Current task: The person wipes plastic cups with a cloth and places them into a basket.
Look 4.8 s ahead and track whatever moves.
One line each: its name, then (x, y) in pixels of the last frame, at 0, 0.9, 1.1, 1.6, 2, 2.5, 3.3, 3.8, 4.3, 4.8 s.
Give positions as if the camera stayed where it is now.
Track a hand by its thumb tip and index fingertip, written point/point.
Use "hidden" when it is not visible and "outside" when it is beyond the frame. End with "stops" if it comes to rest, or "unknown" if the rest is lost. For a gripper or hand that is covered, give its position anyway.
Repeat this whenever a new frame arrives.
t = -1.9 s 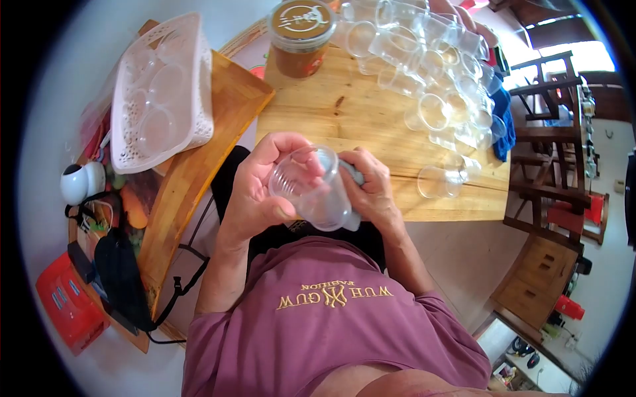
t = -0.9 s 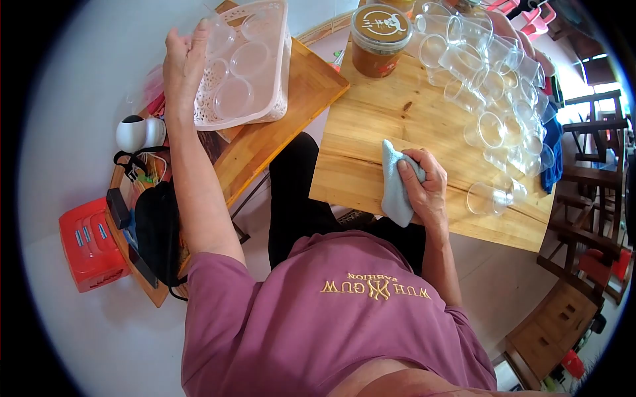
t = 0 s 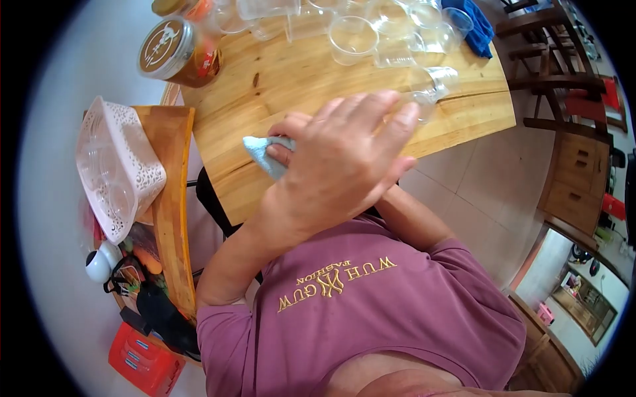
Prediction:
light blue cloth: (266, 155) (254, 151) (286, 165) (254, 171) (276, 165) (302, 151) (274, 160) (279, 172) (269, 185) (299, 153)
clear plastic cup: (415, 107) (385, 113) (214, 147) (243, 160) (278, 158) (273, 160) (264, 146) (260, 162) (245, 162) (244, 160)
left hand: (401, 156)/(407, 104) (361, 124)/(345, 63) (167, 165)/(180, 133) (205, 161)/(218, 146) (233, 165)/(238, 145) (235, 164)/(247, 155) (239, 147)/(244, 117) (195, 150)/(253, 124) (218, 158)/(238, 134) (255, 183)/(221, 130)
right hand: (279, 156)/(277, 142) (283, 160)/(278, 141) (279, 149)/(276, 135) (252, 165)/(245, 142) (251, 156)/(260, 117) (278, 137)/(283, 116) (273, 147)/(272, 111) (270, 154)/(270, 130) (260, 173)/(256, 151) (282, 131)/(287, 114)

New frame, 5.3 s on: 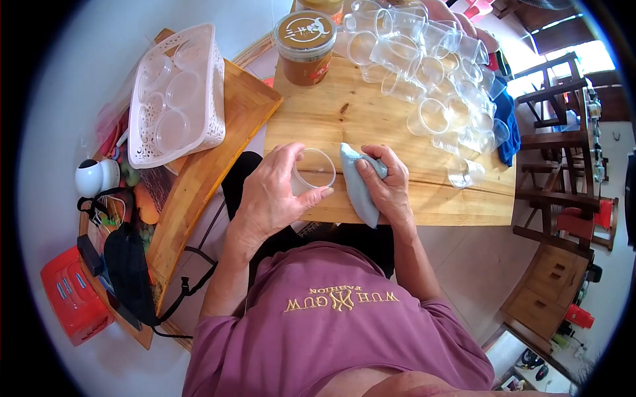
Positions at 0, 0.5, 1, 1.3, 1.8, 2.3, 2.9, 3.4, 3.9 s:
clear plastic cup: (311, 171) (184, 132) (117, 108) (125, 116) (133, 122) (149, 108) (146, 113) stops
left hand: (324, 193)/(302, 148) (209, 156)/(154, 110) (127, 105)/(105, 107) (120, 119)/(112, 114) (98, 165)/(97, 149) (137, 123)/(136, 106) (314, 361)/(316, 353) (350, 373)/(350, 365) (369, 374)/(374, 364)

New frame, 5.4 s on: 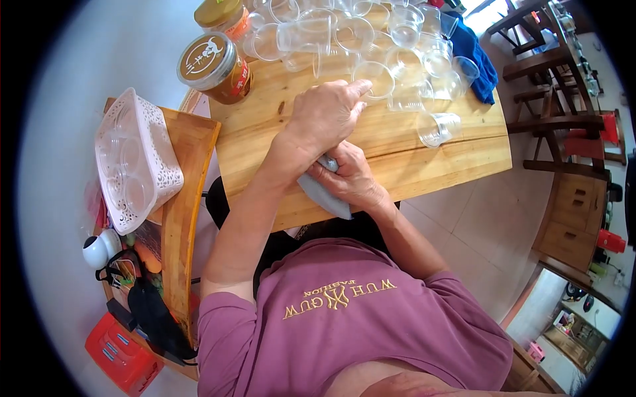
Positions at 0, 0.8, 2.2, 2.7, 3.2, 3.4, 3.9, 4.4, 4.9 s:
light blue cloth: (323, 189) (326, 168) (297, 203) (298, 197) (285, 218) (306, 190) (282, 207) (302, 196) (317, 163)
clear plastic cup: (372, 82) (244, 180) (284, 216) (286, 217) (242, 191) (223, 205) (220, 206) (277, 202) (225, 198)
left hand: (361, 103)/(366, 85) (259, 195)/(236, 195) (304, 236)/(275, 165) (294, 234)/(300, 190) (204, 190)/(237, 154) (176, 208)/(215, 162) (198, 219)/(211, 160) (293, 215)/(266, 161) (246, 217)/(202, 168)
right hand: (305, 163)/(307, 148) (326, 139)/(322, 136) (287, 211)/(280, 164) (288, 194)/(286, 164) (279, 221)/(277, 198) (299, 179)/(305, 163) (279, 203)/(277, 184) (287, 192)/(284, 171) (311, 147)/(316, 136)

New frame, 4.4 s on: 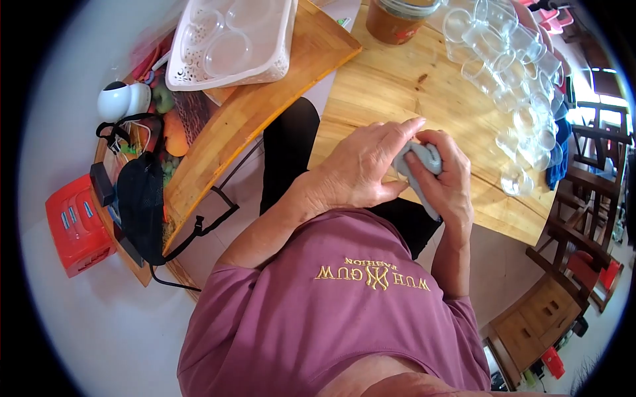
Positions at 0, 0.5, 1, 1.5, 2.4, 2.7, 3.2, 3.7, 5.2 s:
light blue cloth: (419, 169) (436, 148) (435, 148) (435, 148) (444, 162) (439, 149) (441, 147) (454, 148) (442, 167)
clear plastic cup: (396, 159) (378, 124) (189, 14) outside hidden hidden hidden hidden hidden
clear plastic cup: (487, 44) (487, 44) (487, 44) (487, 44) (487, 44) (487, 44) (506, 45) (441, 127) (389, 148)
left hand: (400, 179)/(422, 119) (385, 156)/(388, 79) (171, 22)/(159, 1) outside (493, 106)/(505, 86) (492, 63)/(525, 54) (498, 72)/(541, 58) (456, 157)/(458, 96) (393, 118)/(414, 124)
right hand: (407, 156)/(418, 136) (441, 131)/(448, 126) (441, 132)/(449, 125) (441, 131)/(449, 125) (441, 133)/(451, 123) (442, 137)/(451, 127) (443, 139)/(454, 126) (458, 137)/(463, 130) (431, 172)/(456, 139)

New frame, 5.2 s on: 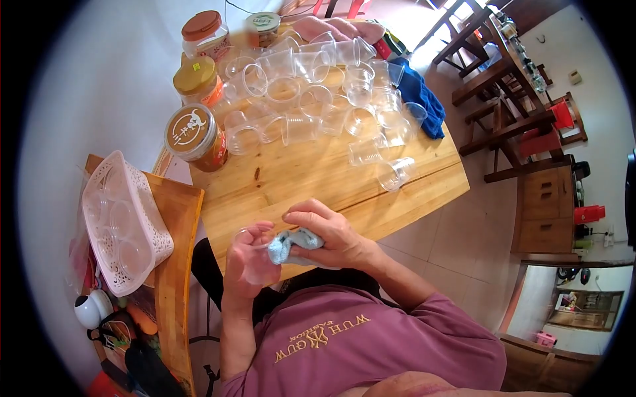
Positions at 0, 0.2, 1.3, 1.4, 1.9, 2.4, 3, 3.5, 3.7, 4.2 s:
light blue cloth: (292, 245) (289, 262) (308, 230) (301, 237) (310, 215) (293, 215) (299, 214) stops
clear plastic cup: (258, 254) (259, 265) (263, 261) (268, 262) (287, 267) (292, 267) (244, 243) (249, 235) (245, 238) (131, 278)
left hand: (230, 247)/(264, 222) (226, 250)/(286, 234) (249, 258)/(273, 236) (264, 260)/(278, 236) (282, 266)/(292, 246) (289, 275)/(294, 243) (256, 255)/(219, 221) (267, 249)/(225, 217) (261, 254)/(222, 224) (149, 295)/(110, 283)
right hand: (290, 252)/(284, 220) (288, 272)/(274, 243) (308, 236)/(310, 215) (302, 244)/(304, 223) (303, 214)/(310, 197) (289, 212)/(291, 196) (291, 202)/(295, 188) (293, 197)/(297, 186) stops

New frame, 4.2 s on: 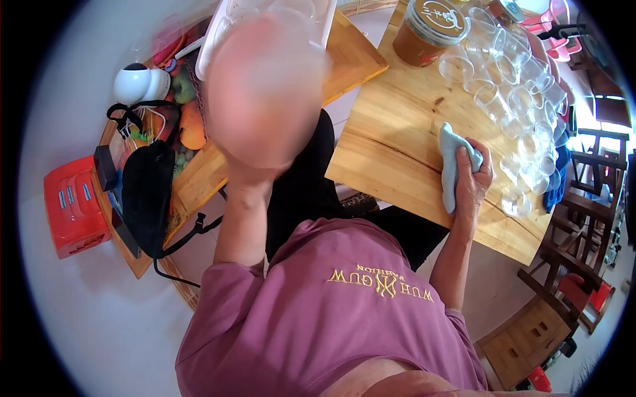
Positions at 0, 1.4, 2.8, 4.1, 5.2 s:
left hand: (308, 93)/(267, 31) (434, 280)/(460, 251) (424, 272)/(449, 235) (439, 258)/(470, 220) (463, 122)/(460, 95)

